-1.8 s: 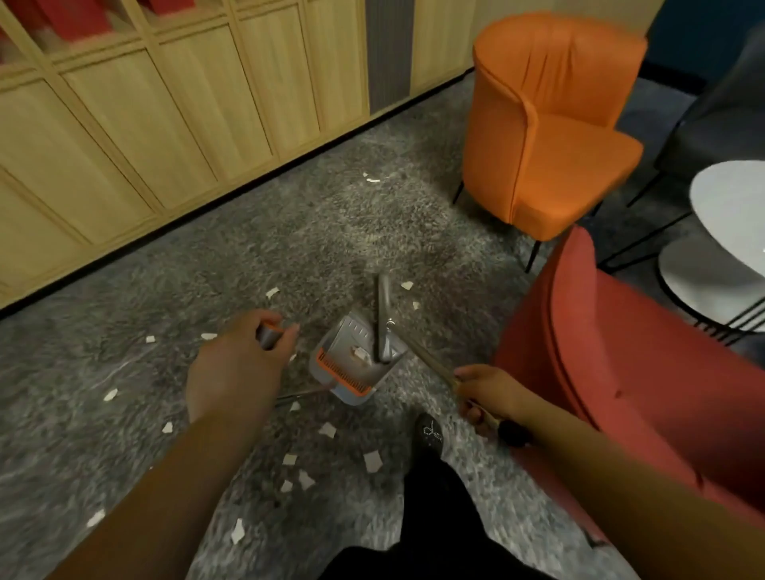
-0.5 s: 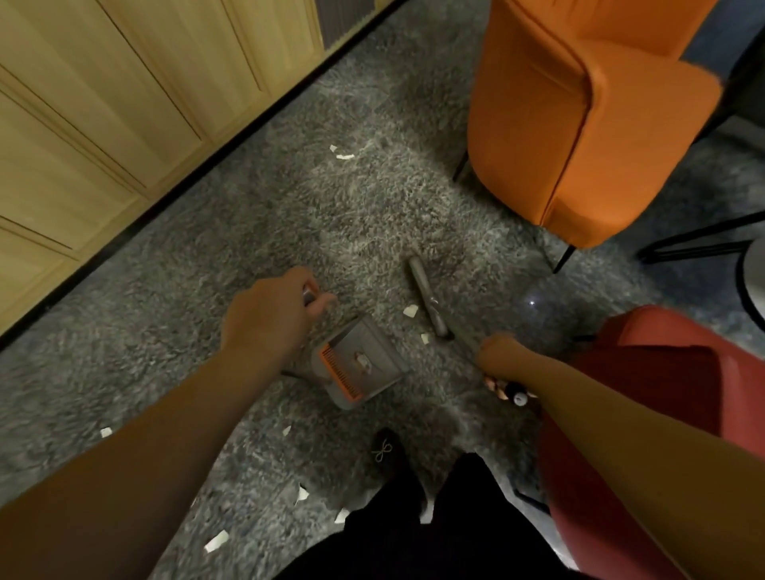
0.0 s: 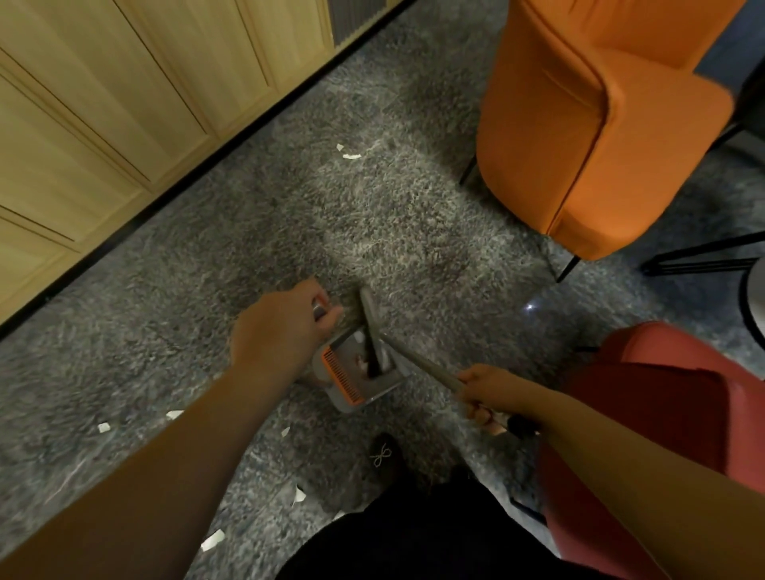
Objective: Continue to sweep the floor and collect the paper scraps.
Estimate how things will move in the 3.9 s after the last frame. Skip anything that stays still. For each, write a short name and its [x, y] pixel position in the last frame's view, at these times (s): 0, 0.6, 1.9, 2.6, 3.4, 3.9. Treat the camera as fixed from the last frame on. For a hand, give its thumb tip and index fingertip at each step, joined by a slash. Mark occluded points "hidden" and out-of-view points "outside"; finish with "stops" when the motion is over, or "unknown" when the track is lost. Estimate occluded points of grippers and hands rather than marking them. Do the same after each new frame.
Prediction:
gray broom with metal handle: [392, 343] [387, 246] outside [326, 14] [192, 42] [126, 180]
gray dustpan with orange comb: [355, 370] [340, 264] outside outside [202, 34] [147, 171]
small pile of white paper scraps: [361, 365] [343, 255] outside outside [202, 30] [145, 168]
left hand: [340, 304]/[325, 308] [288, 220]/[275, 235] outside outside [154, 41]/[155, 56] [99, 210]/[108, 217]
right hand: [461, 399]/[456, 397] [460, 301]/[450, 297] [387, 14]/[388, 14] [366, 9]/[368, 22] [252, 13]/[251, 27] [168, 127]/[164, 140]

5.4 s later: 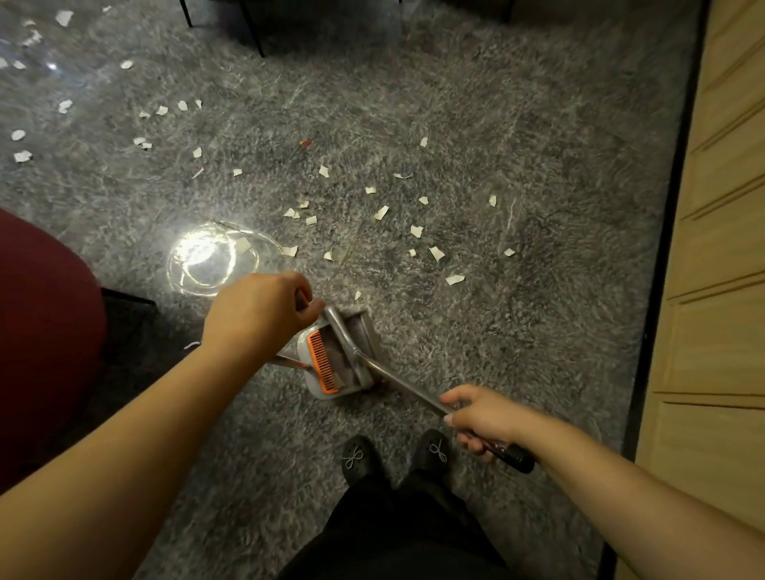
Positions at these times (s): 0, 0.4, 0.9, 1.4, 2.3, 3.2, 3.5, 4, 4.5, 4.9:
gray broom with metal handle: [375, 366] [400, 369] [415, 363] [423, 330] [570, 182] [502, 168] [499, 165] [570, 181] [508, 194] [487, 177]
gray dustpan with orange comb: [338, 355] [335, 365] [341, 370] [343, 353] [462, 179] [454, 153] [452, 156] [460, 163] [454, 168] [435, 174]
small pile of white paper scraps: hidden [339, 366] [343, 372] [347, 355] [465, 180] [456, 153] [455, 156] [463, 164] [457, 168] [438, 175]
left hand: [324, 295]/[306, 290] [325, 304]/[307, 301] [328, 311]/[309, 309] [313, 280]/[294, 283] [425, 121]/[408, 129] [416, 110]/[399, 116] [416, 108]/[400, 117] [420, 109]/[403, 120] [422, 120]/[402, 129] [398, 128]/[381, 137]
right hand: [448, 418]/[441, 398] [468, 455]/[463, 427] [470, 447]/[469, 425] [477, 422]/[480, 399] [611, 231]/[609, 228] [552, 204]/[546, 201] [551, 211]/[544, 204] [589, 222]/[591, 221] [540, 233]/[533, 232] [533, 221]/[526, 217]

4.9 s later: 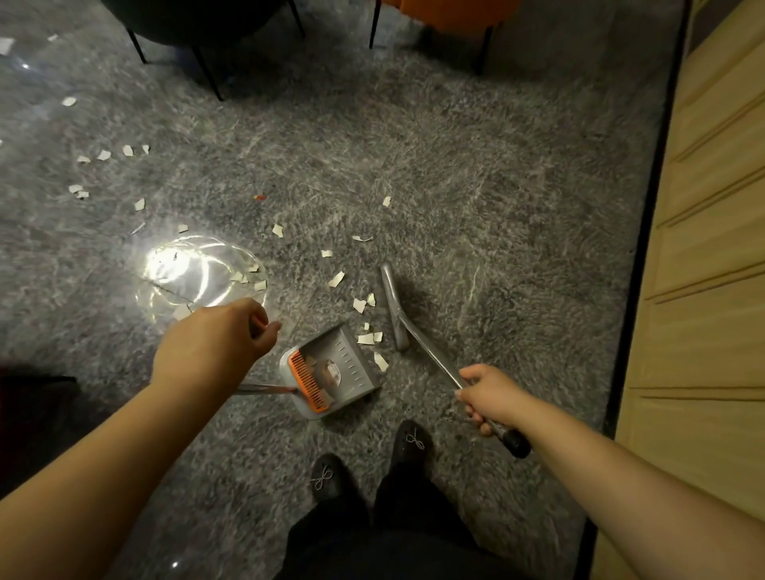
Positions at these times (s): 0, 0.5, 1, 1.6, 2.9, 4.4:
gray broom with metal handle: [411, 329] [367, 362] [332, 302] [365, 233] [283, 280] [404, 95]
gray dustpan with orange comb: [327, 371] [257, 382] [220, 371] [239, 288] [248, 275] [364, 72]
small pile of white paper scraps: [331, 372] [260, 382] [222, 372] [241, 288] [238, 280] [362, 74]
left hand: [281, 319]/[262, 324] [200, 331]/[187, 340] [151, 329]/[140, 339] [191, 234]/[178, 248] [197, 220]/[181, 234] [341, 24]/[325, 39]
right hand: [458, 391]/[452, 382] [394, 424]/[385, 410] [364, 351]/[370, 333] [405, 263]/[400, 253] [365, 279]/[356, 275] [449, 107]/[443, 108]

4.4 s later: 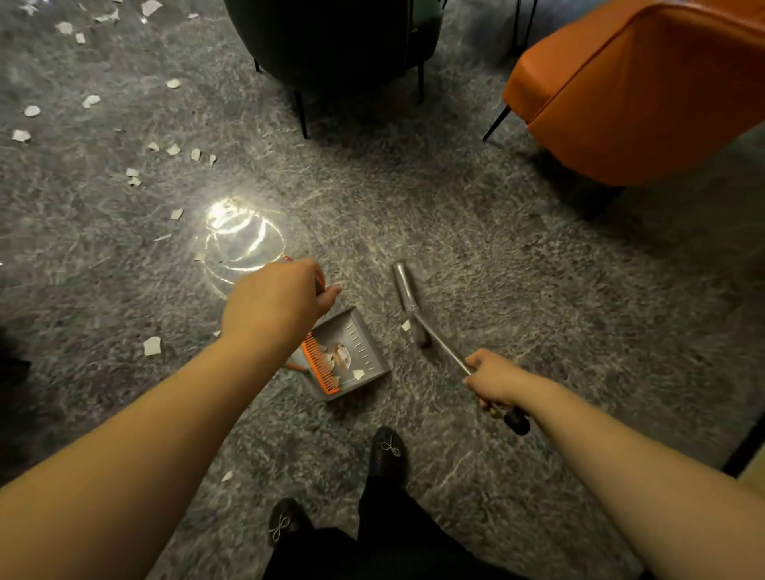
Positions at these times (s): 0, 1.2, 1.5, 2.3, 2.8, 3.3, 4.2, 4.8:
gray broom with metal handle: [426, 325] [75, 493] outside [66, 505] [121, 342] [46, 333] [26, 334] [35, 279]
gray dustpan with orange comb: [341, 354] outside outside outside outside outside outside outside
small pile of white paper scraps: [336, 358] outside outside outside outside outside outside outside
left hand: [340, 281]/[315, 285] outside outside outside outside outside outside outside
right hand: [470, 379]/[466, 368] [181, 525]/[187, 492] outside/[126, 564] [151, 453]/[152, 445] [194, 319]/[196, 312] [135, 316]/[139, 307] [96, 346]/[97, 351] [107, 301]/[113, 291]

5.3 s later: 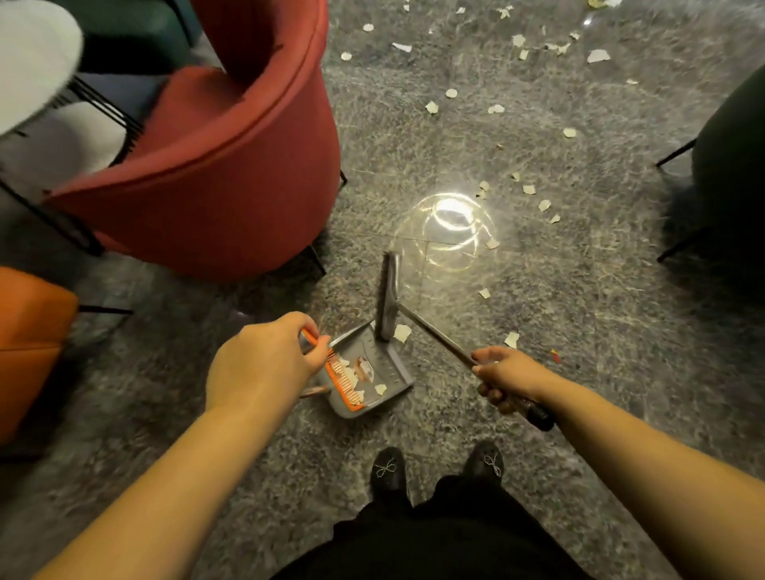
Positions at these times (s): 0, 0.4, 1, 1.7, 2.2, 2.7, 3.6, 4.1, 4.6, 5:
gray broom with metal handle: [412, 316] [417, 332] [551, 343] [671, 345] [629, 388] [522, 393] [499, 408] [468, 381] [579, 328] [654, 277]
gray dustpan with orange comb: [362, 370] [353, 379] [498, 348] [576, 356] [550, 365] [512, 384] [426, 423] [423, 419] [514, 333] [590, 257]
small pile of white paper scraps: [351, 377] [343, 387] [485, 355] [564, 358] [539, 367] [506, 385] [417, 426] [415, 423] [504, 336] [582, 260]
left hand: [330, 333]/[316, 333] [326, 342]/[311, 343] [467, 312]/[451, 314] [547, 296]/[530, 292] [524, 301]/[507, 296] [504, 323]/[487, 319] [420, 344]/[403, 341] [408, 341]/[392, 341] [488, 271]/[472, 271] [594, 196]/[575, 199]
right hand: [476, 367]/[469, 355] [480, 375]/[469, 367] [619, 406]/[602, 388] [735, 434]/[725, 415] [694, 480]/[683, 469] [583, 488]/[575, 465] [536, 492]/[529, 484] [528, 487]/[526, 461] [626, 420]/[622, 403] [706, 339]/[699, 330]

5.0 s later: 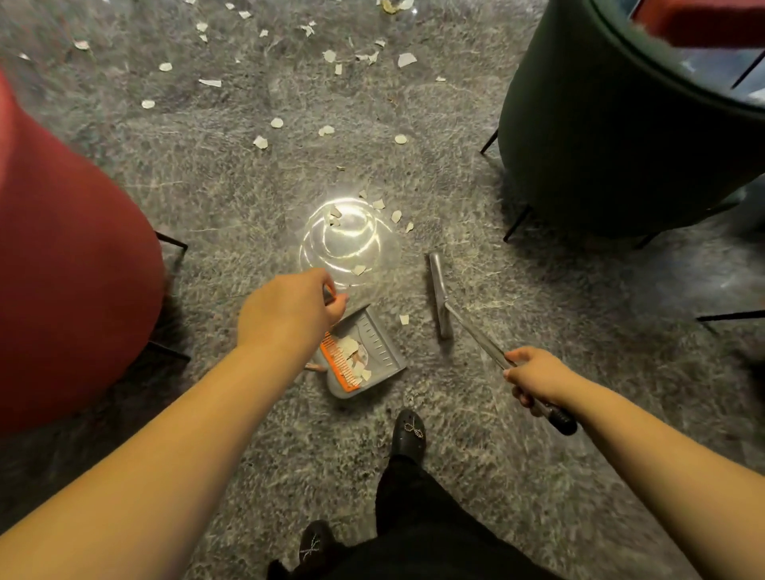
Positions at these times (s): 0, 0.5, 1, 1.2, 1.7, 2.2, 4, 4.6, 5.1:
gray broom with metal handle: [457, 316] [414, 302] [373, 238] [345, 224] [333, 211] [372, 101] [380, 76] outside outside
gray dustpan with orange comb: [360, 353] [385, 305] [330, 264] [282, 244] [261, 182] [319, 80] outside outside outside
small pile of white paper scraps: [353, 359] [381, 307] [324, 267] [276, 246] [255, 184] [317, 82] outside outside outside
left hand: [344, 288]/[330, 293] [369, 236]/[351, 241] [276, 210]/[264, 217] [226, 187]/[217, 197] [216, 137]/[207, 146] [260, 53]/[252, 61] outside outside outside
right hand: [507, 372]/[505, 356] [492, 341]/[481, 330] [447, 287]/[440, 275] [414, 267]/[409, 258] [406, 222]/[397, 223] [428, 102]/[421, 109] [382, 101]/[375, 103] [370, 7]/[360, 0] outside

